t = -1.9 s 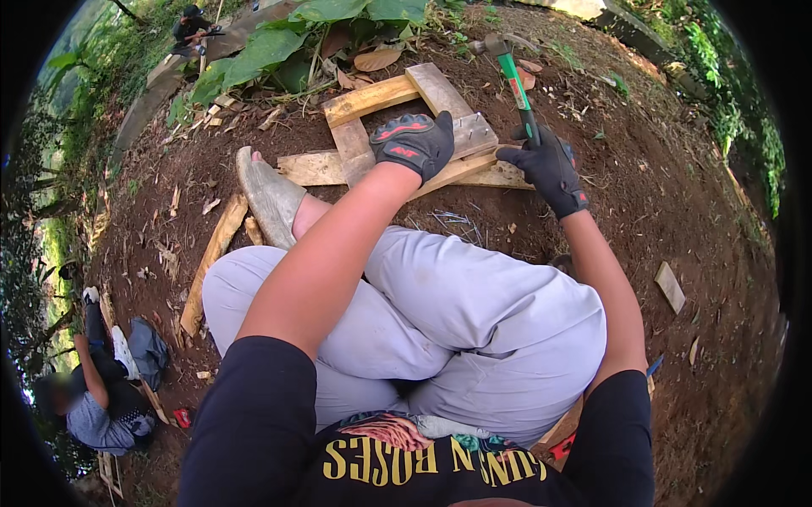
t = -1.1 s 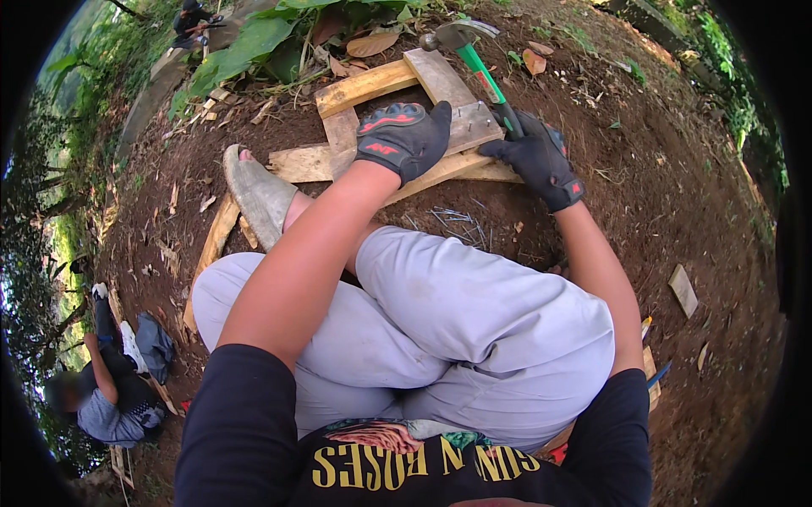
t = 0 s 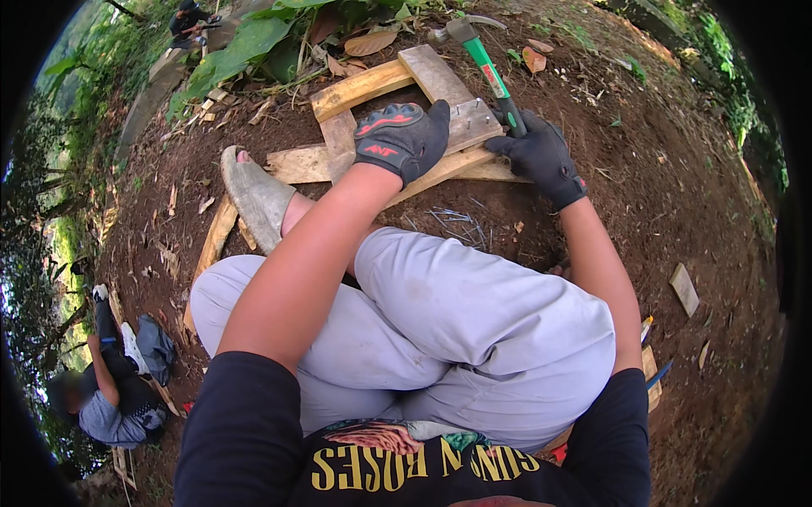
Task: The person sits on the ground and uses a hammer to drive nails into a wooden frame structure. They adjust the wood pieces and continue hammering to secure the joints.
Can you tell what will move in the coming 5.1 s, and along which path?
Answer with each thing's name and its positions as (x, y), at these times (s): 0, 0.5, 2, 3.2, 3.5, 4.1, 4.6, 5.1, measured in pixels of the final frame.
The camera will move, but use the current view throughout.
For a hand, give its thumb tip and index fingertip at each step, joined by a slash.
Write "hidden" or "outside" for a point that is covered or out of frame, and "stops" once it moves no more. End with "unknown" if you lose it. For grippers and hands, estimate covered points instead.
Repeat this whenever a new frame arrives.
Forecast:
green-handled claw hammer: (495, 81) (497, 80) (489, 92) (510, 171) (523, 165) (521, 163) (640, 151) (540, 152)
left hand: (445, 107)/(413, 124) (441, 106)/(411, 127) (432, 112)/(398, 130) (446, 119)/(420, 133) (445, 116)/(420, 129) (446, 113)/(419, 128) (447, 114)/(422, 129) (442, 110)/(418, 119)
right hand: (487, 143)/(498, 123) (488, 143)/(498, 128) (476, 157)/(487, 144) (562, 228)/(564, 209) (568, 221)/(571, 204) (566, 220)/(568, 199) (599, 212)/(600, 202) (574, 213)/(576, 202)

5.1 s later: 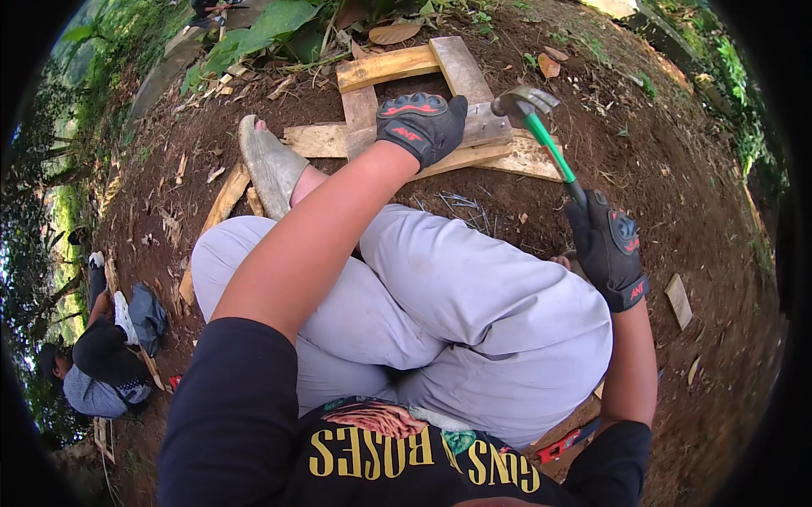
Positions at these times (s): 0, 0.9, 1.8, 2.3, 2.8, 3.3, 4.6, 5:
green-handled claw hammer: (551, 150) (533, 152) (535, 157) (581, 155) (621, 123) (537, 159) (547, 138) (545, 140)
left hand: (462, 101)/(437, 109) (460, 106)/(441, 114) (459, 106)/(445, 114) (464, 106)/(444, 118) (457, 106)/(444, 117) (459, 107)/(444, 117) (408, 177)/(383, 114) (408, 171)/(392, 108)
right hand: (579, 210)/(582, 200) (571, 215)/(571, 204) (567, 223)/(573, 214) (579, 221)/(583, 209) (588, 207)/(591, 205) (571, 217)/(575, 211) (533, 174)/(543, 185) (535, 177)/(543, 187)

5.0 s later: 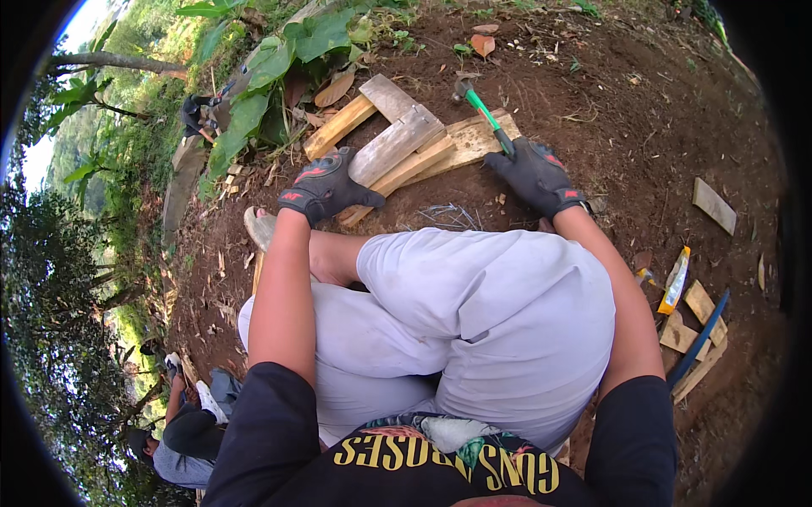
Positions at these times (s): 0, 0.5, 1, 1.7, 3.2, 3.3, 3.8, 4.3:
green-handled claw hammer: (488, 118) (489, 116) (487, 121) (479, 136) (453, 127) (451, 127) (448, 128) (456, 125)
yellowish wooden plank: (398, 179) (393, 184) (395, 183) (394, 193) (389, 195) (389, 191) (382, 193) (386, 198)
left hand: (382, 205)/(352, 158) (425, 176)/(387, 128) (432, 155)/(398, 131) (421, 159)/(389, 131) (408, 189)/(367, 135) (405, 197)/(363, 130) (395, 168)/(366, 130) (433, 180)/(392, 131)
right hand: (493, 157)/(514, 161) (493, 161)/(517, 160) (493, 163)/(518, 163) (491, 181)/(509, 187) (450, 158)/(461, 166) (448, 161)/(456, 169) (443, 158)/(444, 167) (446, 152)/(443, 169)

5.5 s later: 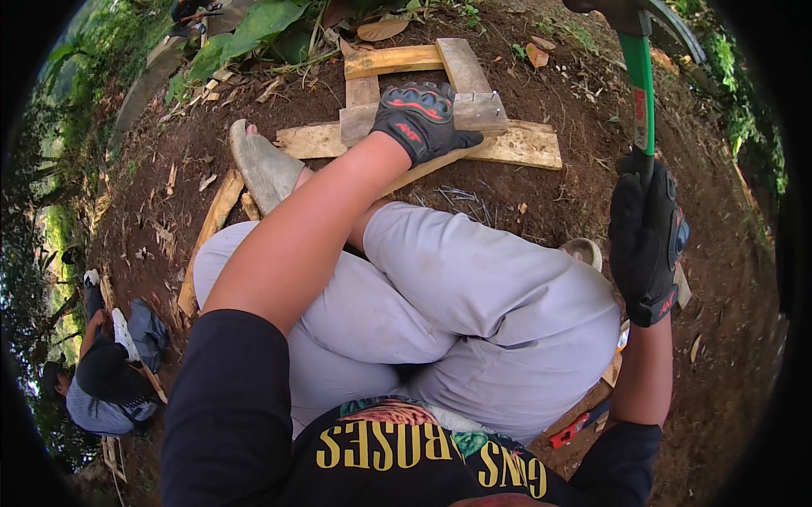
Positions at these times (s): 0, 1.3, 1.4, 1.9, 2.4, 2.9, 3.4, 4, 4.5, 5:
green-handled claw hammer: (642, 108) (595, 109) (629, 93) (660, 148) (640, 92) (688, 122) (550, 146) (664, 108) (559, 151) (567, 133)
left hand: (478, 139)/(440, 95) (485, 137)/(447, 97) stops
right hand: (617, 182)/(617, 170) (607, 179)/(611, 166) (615, 176)/(620, 162) (600, 191)/(605, 190) (612, 180)/(611, 168) (615, 176)/(618, 172) (582, 192)/(584, 180) (610, 177)/(608, 169) (588, 197)/(592, 187) (591, 190)/(593, 183)

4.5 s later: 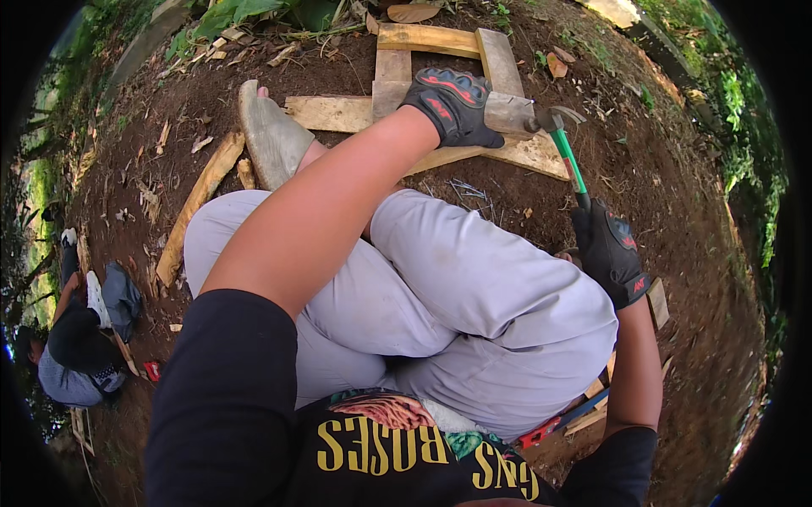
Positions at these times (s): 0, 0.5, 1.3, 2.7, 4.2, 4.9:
green-handled claw hammer: (568, 158) (579, 142) (573, 134) (603, 117) (545, 125) (547, 131)
right hand: (591, 207)/(596, 198) (595, 201)/(597, 194) (596, 195)/(597, 188) (590, 171)/(589, 170) (573, 173)/(581, 185) (571, 167)/(576, 181)

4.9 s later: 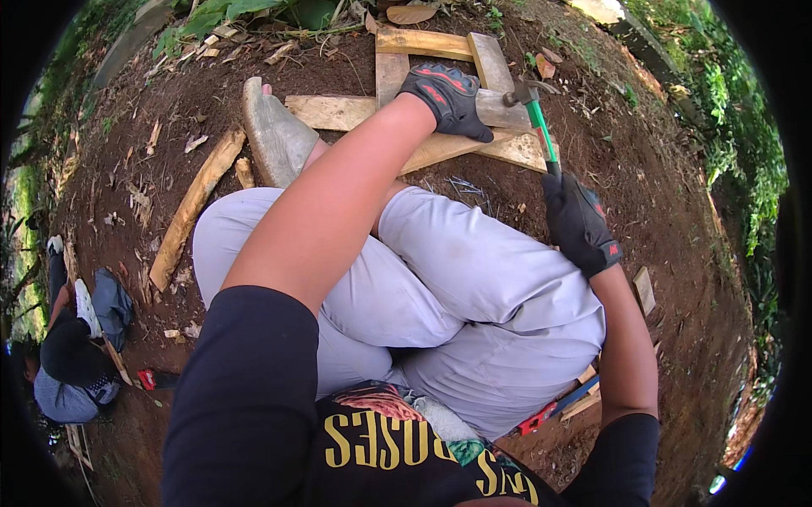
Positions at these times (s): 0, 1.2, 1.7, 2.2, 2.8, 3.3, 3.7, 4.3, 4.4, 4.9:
green-handled claw hammer: (543, 133) (644, 94) (541, 134) (602, 113) (544, 136) (681, 138) (558, 141) (585, 127) (554, 126) (668, 135)
right hand: (566, 166)/(569, 179) (601, 137)/(588, 155) (566, 167)/(566, 179) (598, 162)/(597, 167) (576, 169)/(577, 176) (593, 164)/(588, 173) (572, 174)/(570, 181) (571, 178)/(575, 188) (567, 170)/(575, 178) (587, 167)/(587, 175)

